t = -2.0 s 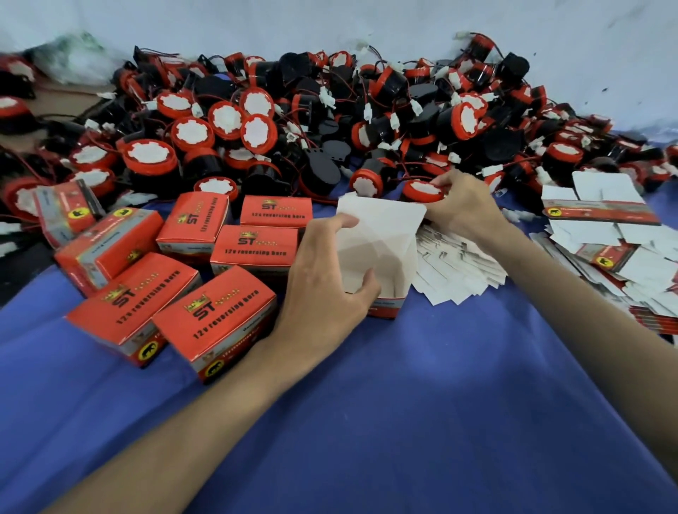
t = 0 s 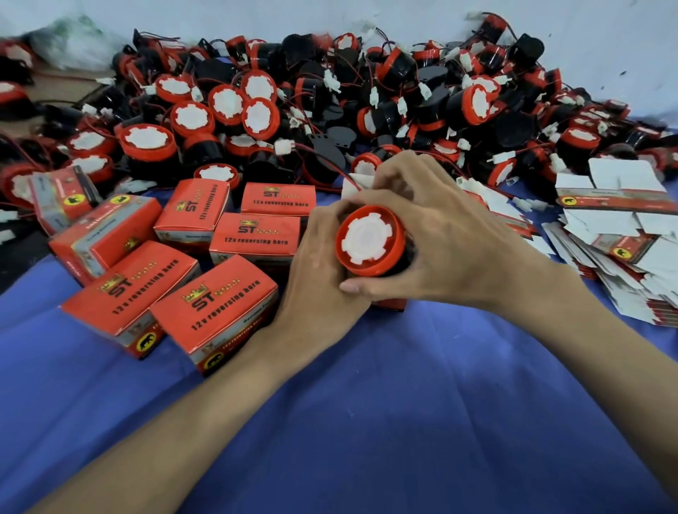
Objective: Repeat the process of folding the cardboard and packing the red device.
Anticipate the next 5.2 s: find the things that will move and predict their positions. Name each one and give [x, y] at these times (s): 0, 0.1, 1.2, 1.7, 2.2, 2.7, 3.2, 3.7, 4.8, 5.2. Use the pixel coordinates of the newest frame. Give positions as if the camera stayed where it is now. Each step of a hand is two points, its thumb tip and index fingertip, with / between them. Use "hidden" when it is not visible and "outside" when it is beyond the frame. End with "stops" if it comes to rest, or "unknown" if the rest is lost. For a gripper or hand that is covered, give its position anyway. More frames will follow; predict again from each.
red cardboard horn box: [387, 301] [390, 304] [384, 269] [374, 251] [390, 206] [381, 254] [381, 249] [388, 250] [386, 253] [390, 255]
red and black horn with wire: [372, 242] [374, 244] [373, 250] [382, 239] [381, 247] [380, 253] [378, 255] [383, 256] [385, 257] [394, 257]
left hand: [387, 266]/[369, 204] [389, 271]/[367, 203] [392, 257]/[369, 209] [372, 280]/[380, 261] [381, 275]/[376, 248] [395, 259]/[362, 199] [392, 266]/[366, 198] [390, 273]/[373, 198] [388, 261]/[376, 205] [386, 247]/[384, 189]
right hand: [341, 283]/[353, 206] [344, 291]/[357, 206] [395, 248]/[361, 237] [326, 242]/[328, 186] [342, 256]/[316, 236] [391, 208]/[387, 212] [418, 285]/[404, 272] [423, 260]/[407, 269] [417, 278]/[406, 276] [432, 256]/[425, 236]

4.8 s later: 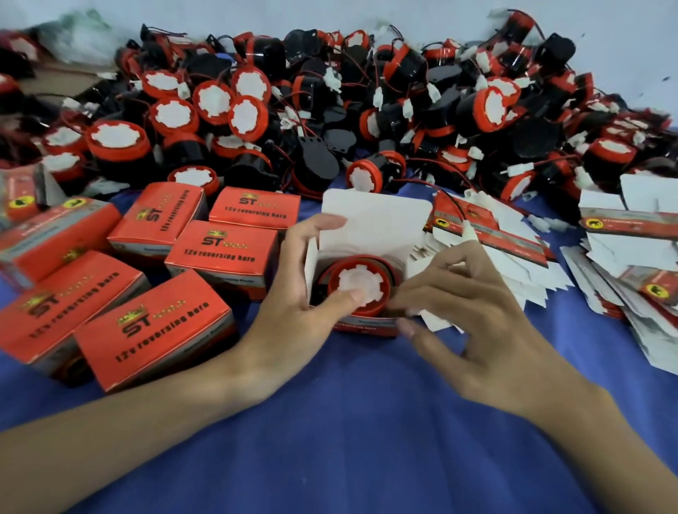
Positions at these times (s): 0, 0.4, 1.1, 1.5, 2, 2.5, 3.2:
red cardboard horn box: [362, 281] [366, 284] [364, 299] [370, 302] [371, 300] [370, 292] [367, 305]
left hand: [363, 290]/[352, 223] [362, 273]/[362, 205] [380, 309]/[384, 256] [371, 293]/[370, 249] [379, 307]/[370, 257] [367, 302]/[361, 244] [368, 299]/[371, 254]
right hand: [399, 311]/[389, 306] [419, 286]/[412, 261] [388, 295]/[379, 246] [389, 301]/[385, 263] [400, 311]/[382, 268] [399, 295]/[391, 252] [394, 321]/[379, 281]

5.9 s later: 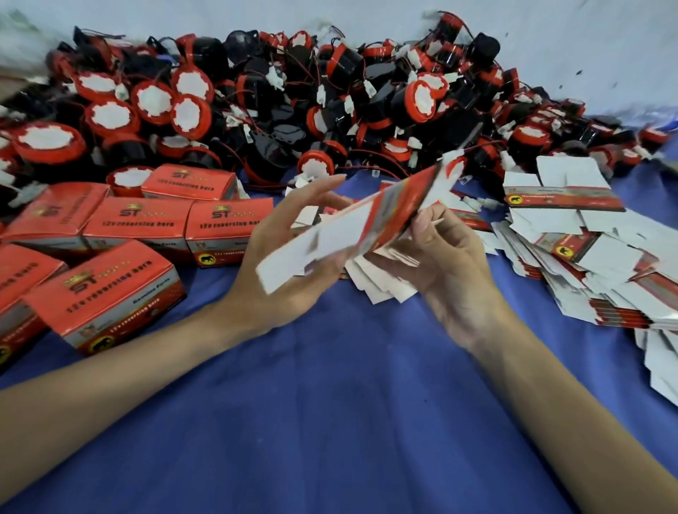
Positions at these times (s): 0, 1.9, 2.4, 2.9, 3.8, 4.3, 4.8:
red cardboard horn box: [376, 220] hidden hidden [348, 293] [361, 290] stops

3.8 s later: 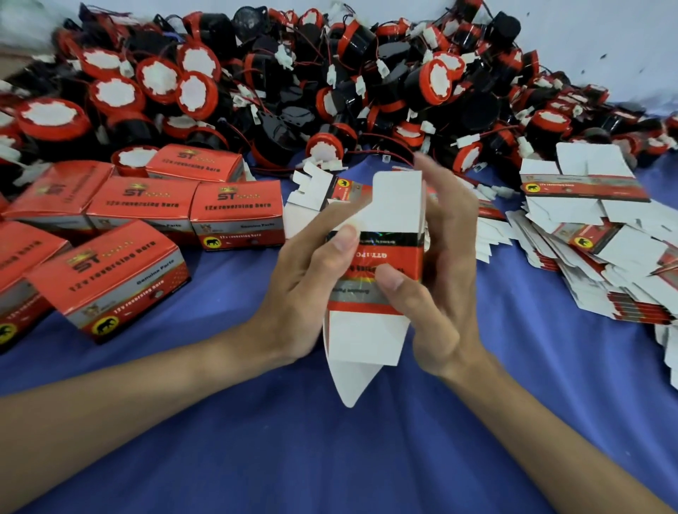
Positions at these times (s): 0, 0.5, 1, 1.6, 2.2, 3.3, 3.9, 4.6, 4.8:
red cardboard horn box: [371, 276] [369, 275] [372, 277] [367, 278] [369, 281] [376, 276] [376, 282] [402, 218] [382, 209]
left hand: [349, 223]/[392, 193] [350, 217]/[371, 184] [352, 224]/[383, 165] [354, 220]/[390, 210] [352, 225]/[382, 247] [379, 252]/[370, 237] [381, 249]/[376, 243] [408, 245]/[371, 163] [421, 287]/[356, 147]
right hand: [377, 254]/[396, 170] [376, 246]/[399, 162] [379, 249]/[398, 170] [374, 250]/[383, 181] [377, 253]/[377, 198] [392, 236]/[360, 219] [394, 233]/[390, 262] [419, 208]/[407, 184] [398, 218]/[370, 187]

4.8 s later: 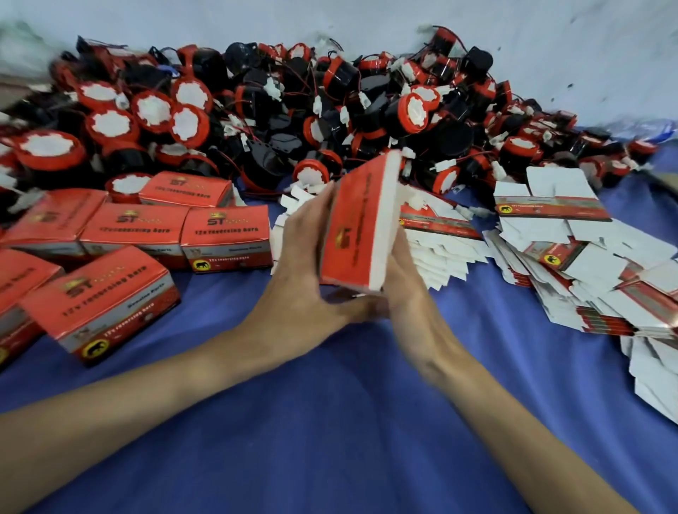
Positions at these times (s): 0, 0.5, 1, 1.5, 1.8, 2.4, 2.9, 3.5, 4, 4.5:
red cardboard horn box: [360, 233] [331, 285] [325, 287] [324, 269] [312, 264] [309, 290] [309, 270] [310, 266] [319, 274] [320, 264]
red and black horn with wire: [327, 162] [327, 162] [327, 162] [319, 158] [383, 80] [302, 226] [298, 263] [298, 269] [305, 274] [297, 277]
left hand: [398, 306]/[336, 177] [295, 278]/[307, 255] [290, 259]/[319, 251] [324, 311]/[326, 241] [338, 312]/[307, 229] [320, 288]/[287, 217] [301, 269]/[297, 243] [321, 279]/[250, 181] [323, 280]/[293, 208] [313, 287]/[319, 251]
right hand: [373, 243]/[350, 213] [357, 156]/[353, 154] [310, 172]/[306, 148] [303, 157]/[315, 142] [369, 63]/[367, 68] [283, 270]/[301, 189] [325, 279]/[275, 217] [341, 218]/[337, 227] [318, 212]/[316, 215] [280, 260]/[282, 251]

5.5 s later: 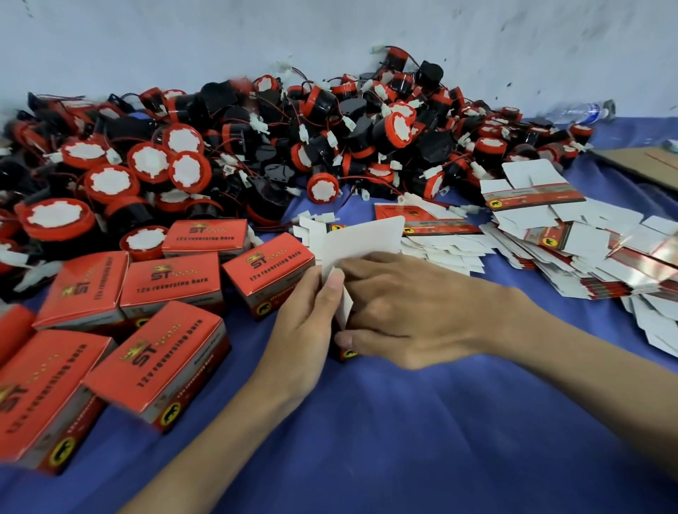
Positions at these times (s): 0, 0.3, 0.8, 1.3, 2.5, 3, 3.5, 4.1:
red cardboard horn box: [355, 284] [371, 302] [377, 316] [378, 310] [368, 312] [222, 313] [253, 319] [253, 319]
flat red and white box blank: [436, 227] [436, 227] [436, 227] [436, 227] [436, 227] [428, 239] [460, 210] [400, 294]
left hand: [345, 268]/[352, 294] [374, 285]/[366, 281] [363, 296]/[368, 279] [385, 314]/[374, 275] [375, 324]/[367, 292] [324, 323]/[331, 303] [375, 256]/[357, 235] [398, 311]/[403, 265]
right hand: [330, 324]/[347, 331] [438, 244]/[415, 244] [409, 290]/[399, 281] [394, 310]/[383, 282] [391, 325]/[376, 292] [424, 255]/[439, 255] [526, 156]/[528, 204] [422, 248]/[408, 228]

